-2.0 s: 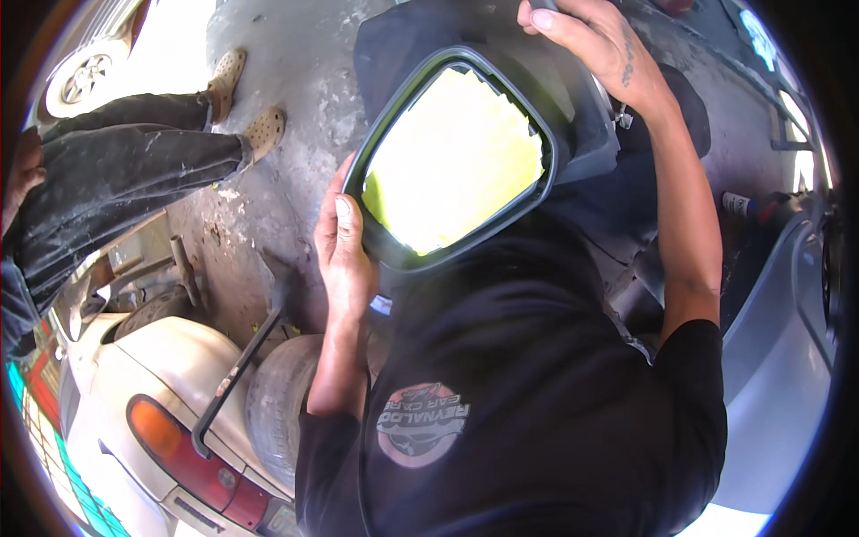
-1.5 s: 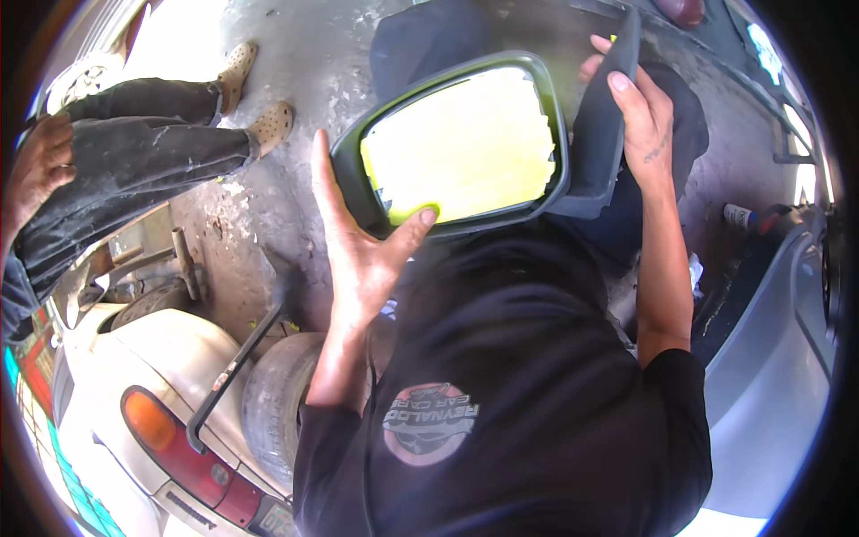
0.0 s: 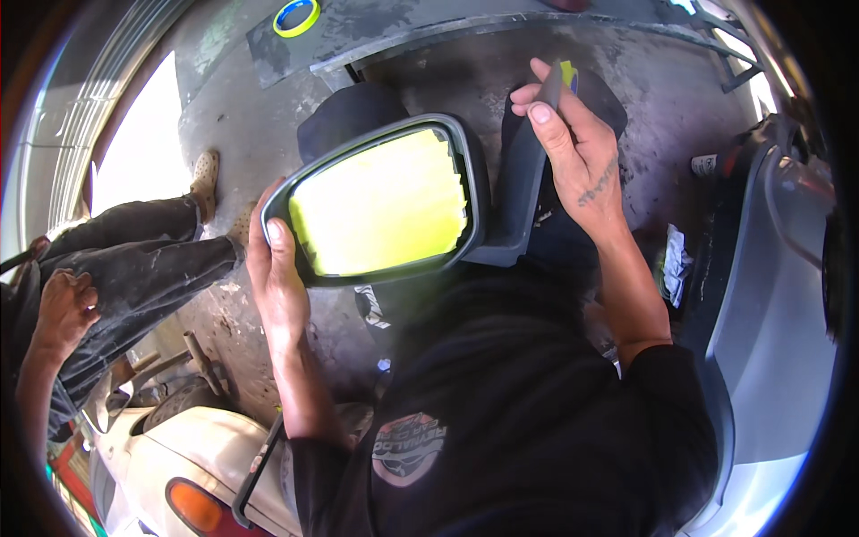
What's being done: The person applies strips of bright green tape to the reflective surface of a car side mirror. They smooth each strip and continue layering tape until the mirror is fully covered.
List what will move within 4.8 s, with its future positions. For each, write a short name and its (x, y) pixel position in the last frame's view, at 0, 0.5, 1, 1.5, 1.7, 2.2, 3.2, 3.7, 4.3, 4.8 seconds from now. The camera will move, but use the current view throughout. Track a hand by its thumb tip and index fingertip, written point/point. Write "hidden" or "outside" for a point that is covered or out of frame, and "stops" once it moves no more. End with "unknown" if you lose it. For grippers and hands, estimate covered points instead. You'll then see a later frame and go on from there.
car side mirror with green tape: (385, 201) (408, 190) (412, 205) (411, 172) (418, 173) (418, 151) (415, 174) (422, 160) stops
green tape roll with blue core: (568, 77) (650, 135) (530, 135) (517, 122) (523, 137) (500, 102) (506, 119) (503, 102) (523, 153) (469, 165)
left hand: (272, 215)/(281, 186) (312, 147)/(319, 126) (357, 201)/(322, 127) (342, 180)/(295, 137) (397, 200)/(292, 150) (413, 193)/(296, 135) (408, 223)/(358, 191) (381, 136)/(374, 100) (447, 185)/(431, 148) (398, 176)/(394, 184)
right hand: (526, 112)/(523, 88) (628, 132)/(632, 98) (503, 173)/(492, 124) (497, 166)/(487, 110) (496, 174)/(484, 125) (495, 161)/(488, 114) (501, 179)/(494, 125) (488, 160)/(481, 108) (549, 188)/(489, 108) (498, 178)/(436, 147)

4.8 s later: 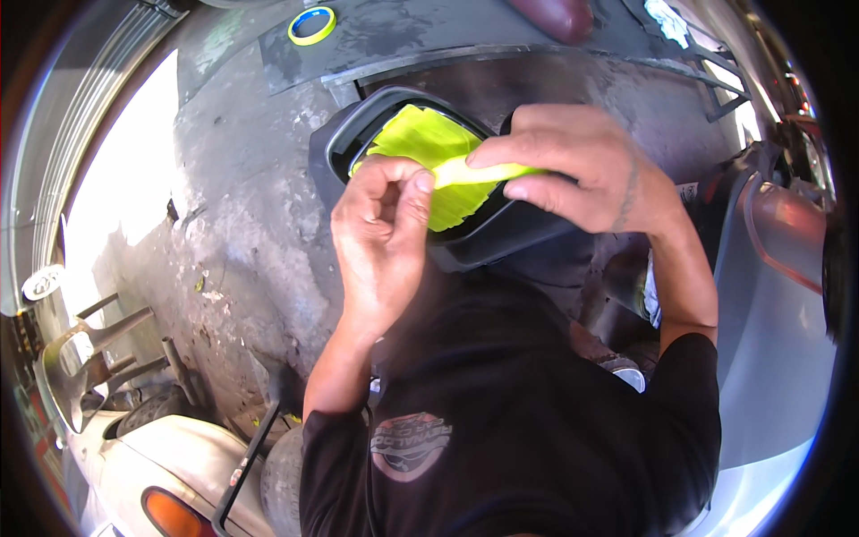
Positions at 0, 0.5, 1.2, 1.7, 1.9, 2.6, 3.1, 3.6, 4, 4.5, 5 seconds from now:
green tape roll with blue core: (499, 168) hidden hidden (486, 113) (489, 113) (485, 110) (479, 115) (460, 75) (503, 86) (500, 87) (488, 72)
left hand: (428, 176)/(423, 184) (346, 154)/(345, 163) (349, 154)/(345, 159) (348, 157)/(344, 162) (347, 155)/(343, 162) (335, 181)/(330, 178) (342, 199)/(331, 149) (372, 187)/(368, 131) (366, 182)/(362, 133) (378, 183)/(324, 135) (378, 185)/(335, 136)
right hand: (521, 181)/(476, 150) (440, 94)/(449, 92) (439, 91)/(460, 86) (445, 90)/(464, 89) (442, 89)/(459, 86) (433, 86)/(451, 80) (442, 108)/(458, 95) (427, 56)/(405, 66) (465, 69)/(453, 75) (458, 69)/(467, 79) (457, 62)/(487, 76)

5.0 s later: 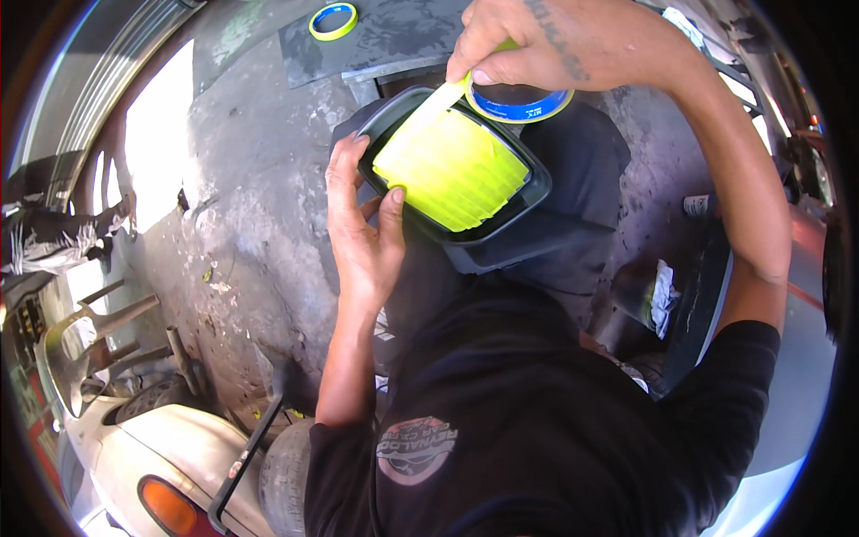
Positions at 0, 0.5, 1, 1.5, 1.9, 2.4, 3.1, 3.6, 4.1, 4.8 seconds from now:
car side mirror with green tape: (452, 166) (457, 163) (455, 156) (455, 152) (460, 146) (465, 139) (472, 126) (470, 129) (477, 128) (482, 133)
green tape roll with blue core: (519, 90) (531, 93) (541, 88) (536, 88) (541, 86) (546, 72) (551, 61) (548, 53) (558, 81) (564, 118)
left hand: (400, 189)/(360, 139) (406, 190)/(338, 131) (426, 202)/(357, 154) (432, 207)/(412, 166) (436, 204)/(424, 175) (440, 207)/(436, 179) (400, 103)/(416, 68) (400, 107)/(416, 76) (415, 96)/(442, 66) (425, 100)/(454, 65)
right hand: (492, 80)/(517, 93) (502, 79)/(517, 83) (523, 70)/(507, 83) (513, 61)/(487, 56) (523, 67)/(500, 63) (525, 36)/(507, 38) (529, 28)/(508, 32) (525, 23)/(523, 40) (525, 50)/(514, 51) (536, 82)/(524, 80)

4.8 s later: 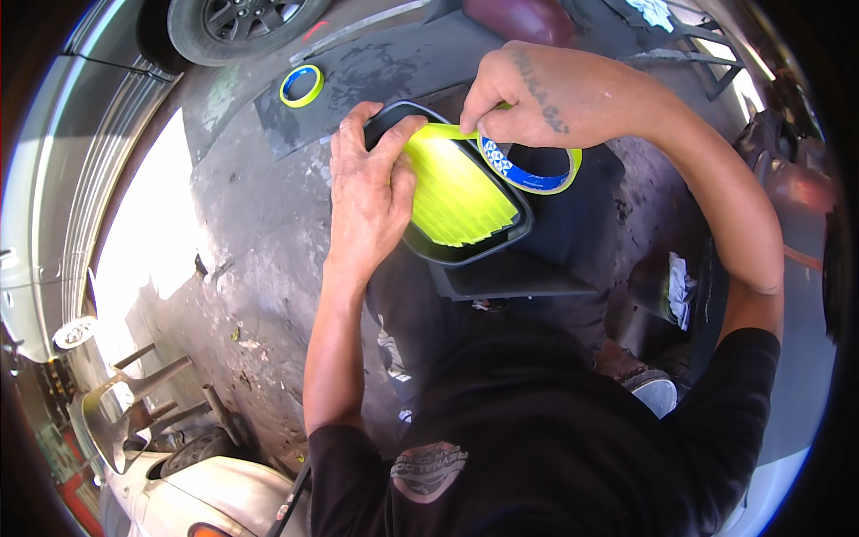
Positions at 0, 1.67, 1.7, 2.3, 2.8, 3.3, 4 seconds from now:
car side mirror with green tape: (452, 189) (464, 193) (465, 194) (469, 192) (468, 190) (467, 178) (446, 174)
green tape roll with blue core: (529, 156) hidden hidden (573, 256) (583, 275) hidden hidden
left hand: (395, 165)/(414, 123) (427, 188)/(470, 154) (428, 189)/(471, 155) (436, 184)/(476, 154) (431, 188)/(476, 151) (477, 207)/(501, 175) (396, 170)/(373, 127)
right hand: (493, 128)/(484, 123) (528, 199)/(522, 191) (530, 199)/(523, 192) (556, 227)/(542, 208) (550, 230)/(543, 221) (548, 229)/(554, 225) (550, 239)/(536, 204)

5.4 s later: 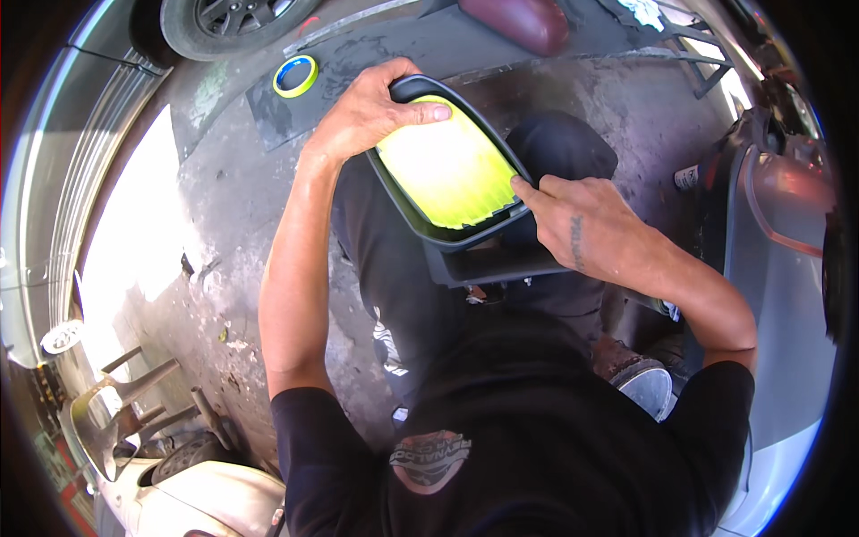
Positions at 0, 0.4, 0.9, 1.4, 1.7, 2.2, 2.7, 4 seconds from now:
car side mirror with green tape: (446, 164) (444, 163) (444, 163) (437, 171) (425, 196) (455, 274) (505, 287) (509, 304)
left hand: (449, 114)/(427, 95) (401, 101)/(408, 92) (405, 117)/(405, 97) (382, 100)/(394, 110) (324, 141)/(349, 149) (358, 285)/(376, 264) (429, 296)/(430, 274) (452, 290)/(442, 269)
right hand: (543, 224)/(528, 188) (542, 222)/(527, 189) (545, 221)/(525, 185) (545, 215)/(523, 192) (566, 186)/(531, 171) (568, 231)/(517, 219) (598, 245)/(560, 237) (603, 300)/(598, 288)

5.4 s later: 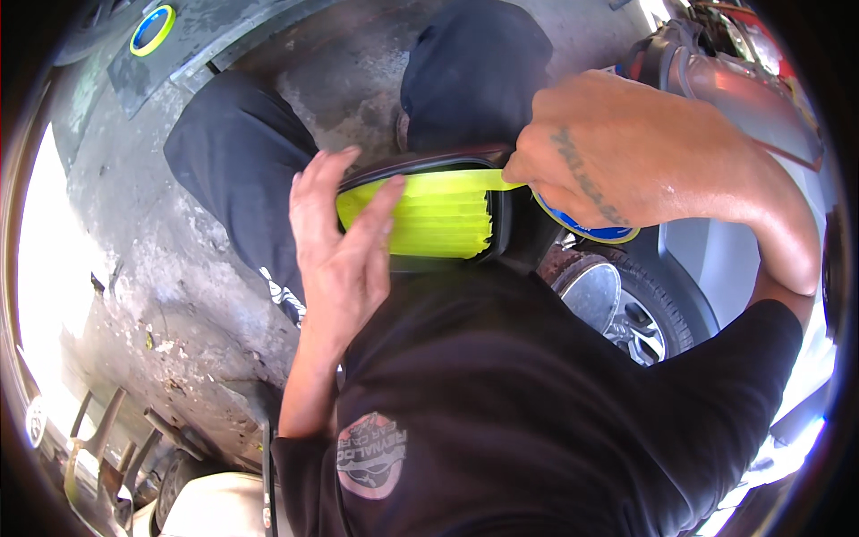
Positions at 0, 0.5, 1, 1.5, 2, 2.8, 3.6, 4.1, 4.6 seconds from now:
car side mirror with green tape: (427, 213) (431, 210) (436, 211) (448, 211) (442, 213) (439, 215) (444, 221) (431, 210) (416, 209)
green tape roll with blue core: (585, 215) (580, 227) (571, 243) (559, 247) (548, 251) (513, 278) (501, 264) (500, 260) (498, 256)
left hand: (372, 218)/(391, 178) (406, 204)/(424, 172) (401, 210)/(427, 171) (425, 196)/(473, 166) (416, 187)/(466, 163) (407, 185)/(459, 164) (429, 213)/(465, 198) (399, 204)/(425, 164) (391, 179)/(380, 158)
right hand: (570, 186)/(565, 174) (565, 196)/(566, 187) (561, 213)/(557, 203) (560, 226)/(540, 203) (535, 231)/(519, 207) (502, 245)/(491, 227) (506, 261)/(503, 246) (499, 254)/(481, 223) (506, 250)/(486, 219)

